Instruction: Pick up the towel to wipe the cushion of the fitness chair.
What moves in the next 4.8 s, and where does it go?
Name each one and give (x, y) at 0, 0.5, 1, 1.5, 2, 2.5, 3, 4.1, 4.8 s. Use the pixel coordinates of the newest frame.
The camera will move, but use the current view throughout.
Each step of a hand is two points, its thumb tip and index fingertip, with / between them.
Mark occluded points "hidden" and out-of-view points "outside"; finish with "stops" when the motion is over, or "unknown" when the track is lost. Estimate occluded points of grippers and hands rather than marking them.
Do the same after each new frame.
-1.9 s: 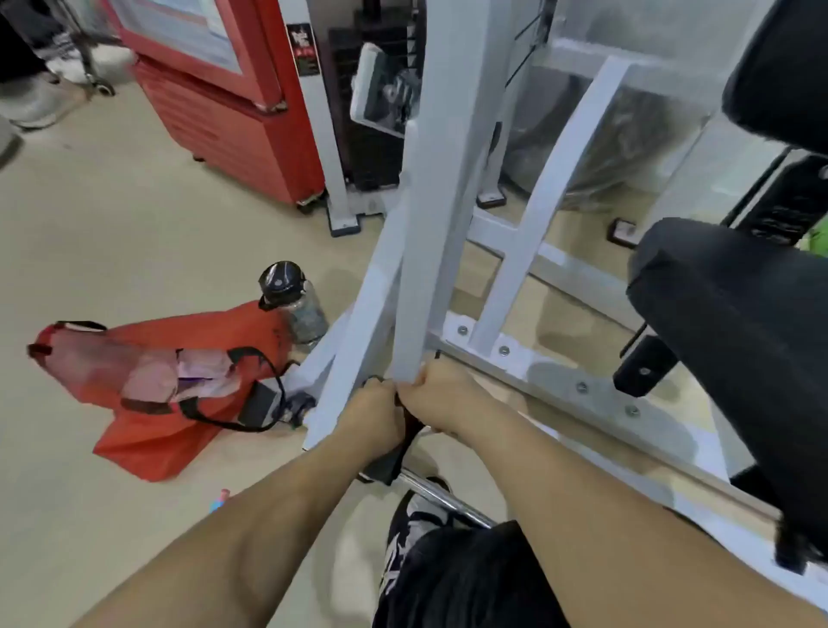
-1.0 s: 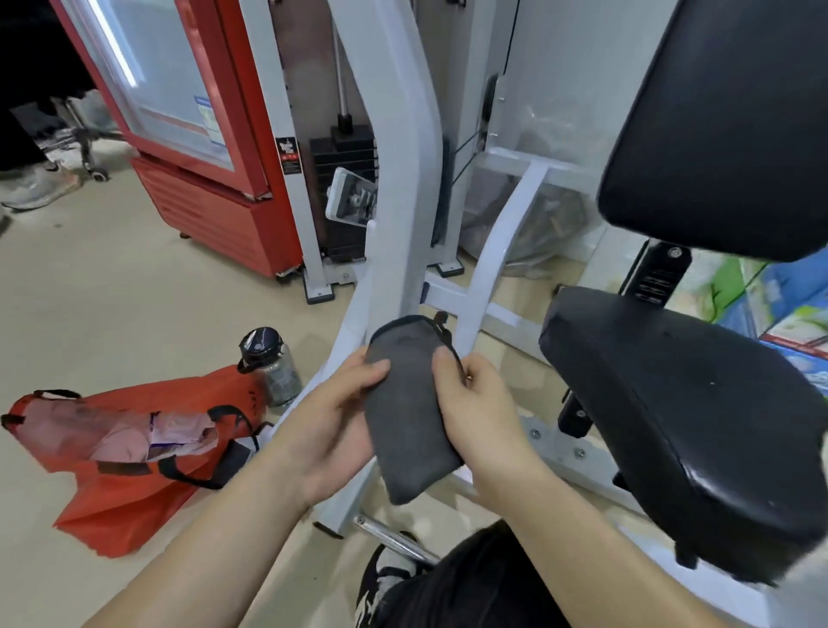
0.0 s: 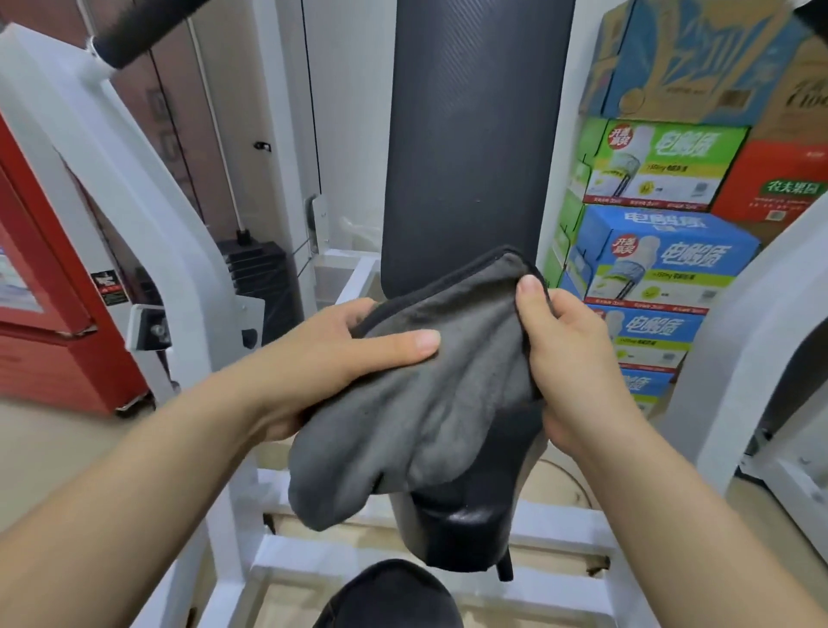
gray and green towel: (420, 388) (469, 455) (445, 410) (432, 407) (434, 410) (415, 380) (473, 400) (418, 409) (466, 371)
left hand: (438, 349)/(415, 340) (509, 494)/(521, 437) (492, 414)/(498, 401) (481, 400)/(484, 396) (487, 415)/(489, 401) (449, 362)/(442, 360) (532, 407)/(529, 401) (344, 407)/(353, 380) (423, 397)/(426, 394)
right hand: (526, 273)/(524, 330) (538, 391)/(560, 424) (546, 384)/(546, 408) (540, 389)/(535, 406) (546, 399)/(541, 417) (534, 390)/(526, 397) (557, 406)/(544, 405) (372, 409)/(370, 389) (470, 365)/(467, 358)

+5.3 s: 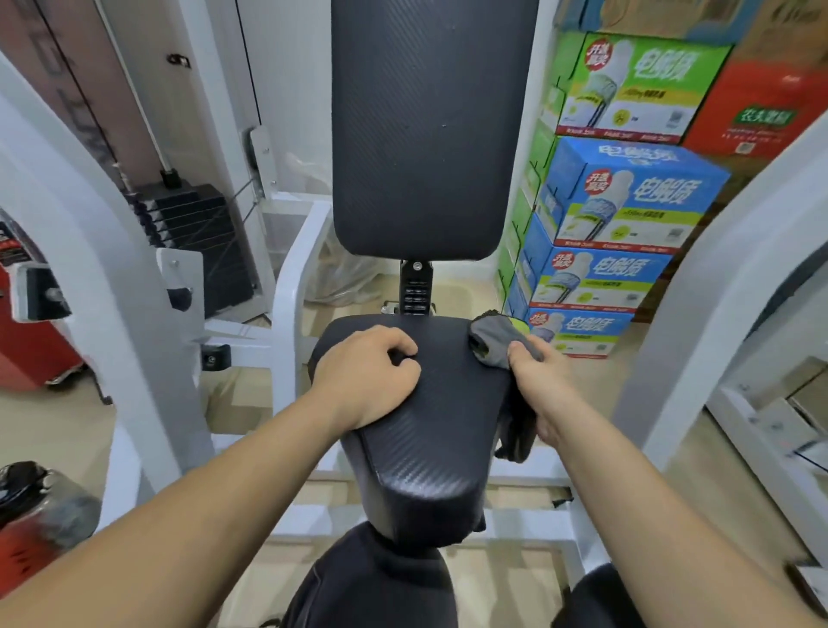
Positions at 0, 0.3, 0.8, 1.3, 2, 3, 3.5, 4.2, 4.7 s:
gray and green towel: (505, 360) (486, 403) (442, 506) (434, 490) (405, 456) (360, 337) (407, 341) (457, 380) outside
left hand: (409, 359)/(419, 350) (382, 359)/(395, 349) (398, 541)/(430, 470) (488, 541)/(469, 454) (362, 406)/(354, 375) (422, 334)/(361, 296) (457, 321)/(449, 317) (524, 387)/(522, 374) outside
right hand: (513, 343)/(508, 333) (499, 397)/(500, 372) (398, 566)/(416, 469) (550, 435)/(516, 422) (426, 334)/(449, 362) (458, 320)/(469, 336) (496, 321)/(499, 339) (545, 332)/(539, 374) outside

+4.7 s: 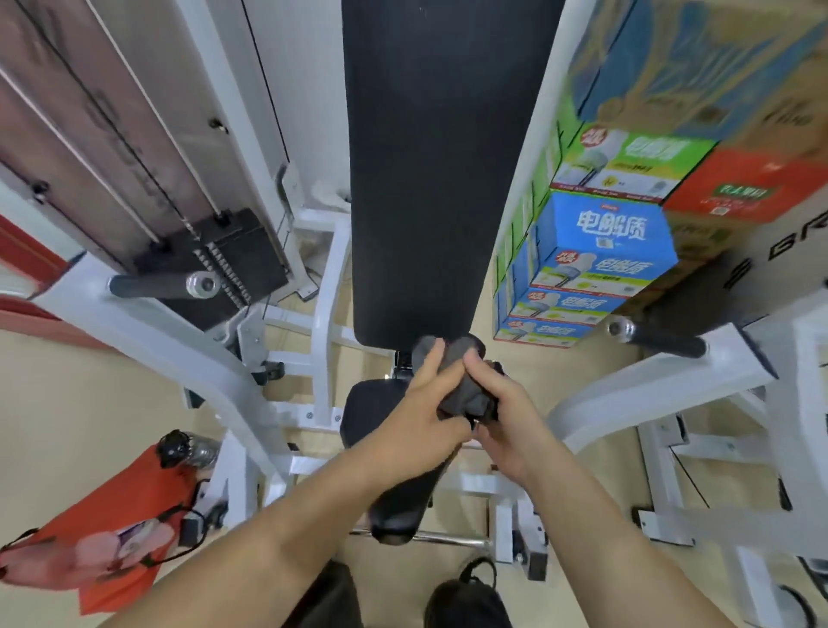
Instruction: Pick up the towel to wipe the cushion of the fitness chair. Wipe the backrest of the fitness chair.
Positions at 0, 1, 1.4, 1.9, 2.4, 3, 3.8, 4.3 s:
gray and green towel: (455, 378) (419, 102) (378, 32) outside outside outside outside outside
left hand: (462, 425)/(478, 344) (413, 10)/(435, 10) outside outside outside outside outside outside
right hand: (463, 358)/(442, 361) (468, 49)/(432, 111) outside outside outside outside outside outside

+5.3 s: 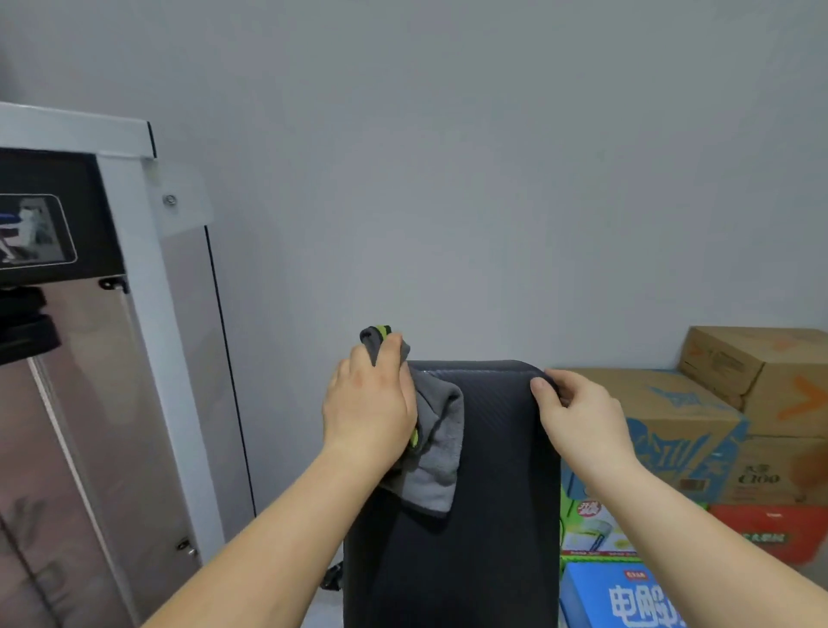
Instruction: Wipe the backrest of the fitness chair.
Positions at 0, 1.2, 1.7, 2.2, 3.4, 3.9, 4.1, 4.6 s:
gray and green towel: (414, 427) (407, 427) (511, 511) (411, 479) (475, 551) outside outside outside
left hand: (399, 361)/(396, 336) (407, 371)/(407, 335) (551, 560)/(575, 532) (405, 496)/(444, 450) (516, 571)/(506, 513) (504, 626)/(525, 593) outside/(570, 602) outside
right hand: (538, 376)/(542, 370) (544, 397)/(545, 390) (613, 516)/(595, 504) (541, 555)/(547, 544) outside (578, 627)/outside (567, 598)/(557, 618) outside

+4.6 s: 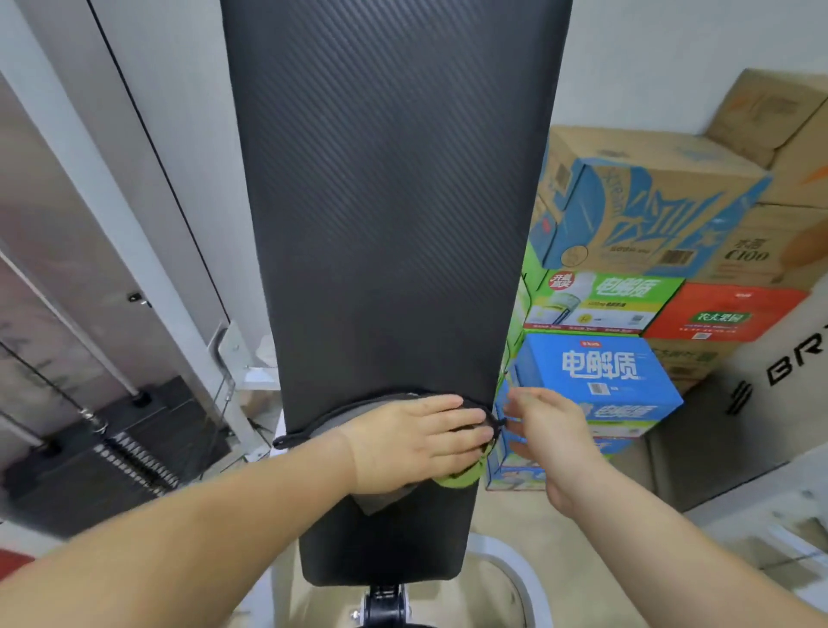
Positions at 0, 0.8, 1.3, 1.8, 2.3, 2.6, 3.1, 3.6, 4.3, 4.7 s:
gray and green towel: (401, 447) (393, 496) (358, 489) (339, 473) (350, 579) (421, 490) (405, 566) (388, 463) (317, 531) (307, 503)
left hand: (437, 443)/(472, 437) (413, 507)/(455, 506) (353, 489)/(389, 476) (320, 475)/(358, 452) (348, 600)/(386, 591) (424, 488)/(453, 465) (435, 590)/(452, 584) (388, 466)/(415, 446) (278, 494)/(268, 485) unknown
right hand: (514, 397)/(503, 397) (502, 480)/(490, 469) (471, 453)/(483, 441) (454, 508)/(455, 520) (469, 540)/(457, 534) (495, 533)/(474, 547) (508, 590)/(498, 603) (477, 529)/(469, 541) (359, 510)/(364, 543) (351, 522)/(374, 566)

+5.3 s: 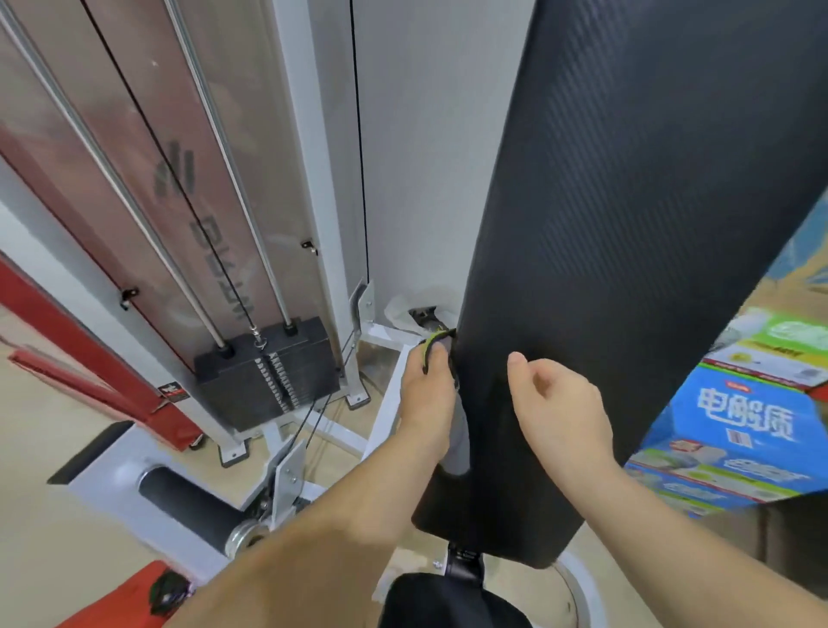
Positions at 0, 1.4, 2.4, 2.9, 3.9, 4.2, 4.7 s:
gray and green towel: (450, 408) outside (825, 53) (662, 321) (518, 541) (490, 555) (450, 524)
left hand: (432, 343)/(434, 337) outside outside (705, 384)/(712, 357) (528, 606)/(523, 576) (477, 575)/(499, 570) (454, 543)/(442, 515)
right hand: (519, 355)/(527, 405) outside outside (733, 405)/(713, 405) (588, 548)/(567, 544) (559, 573)/(550, 576) (532, 570)/(551, 547)

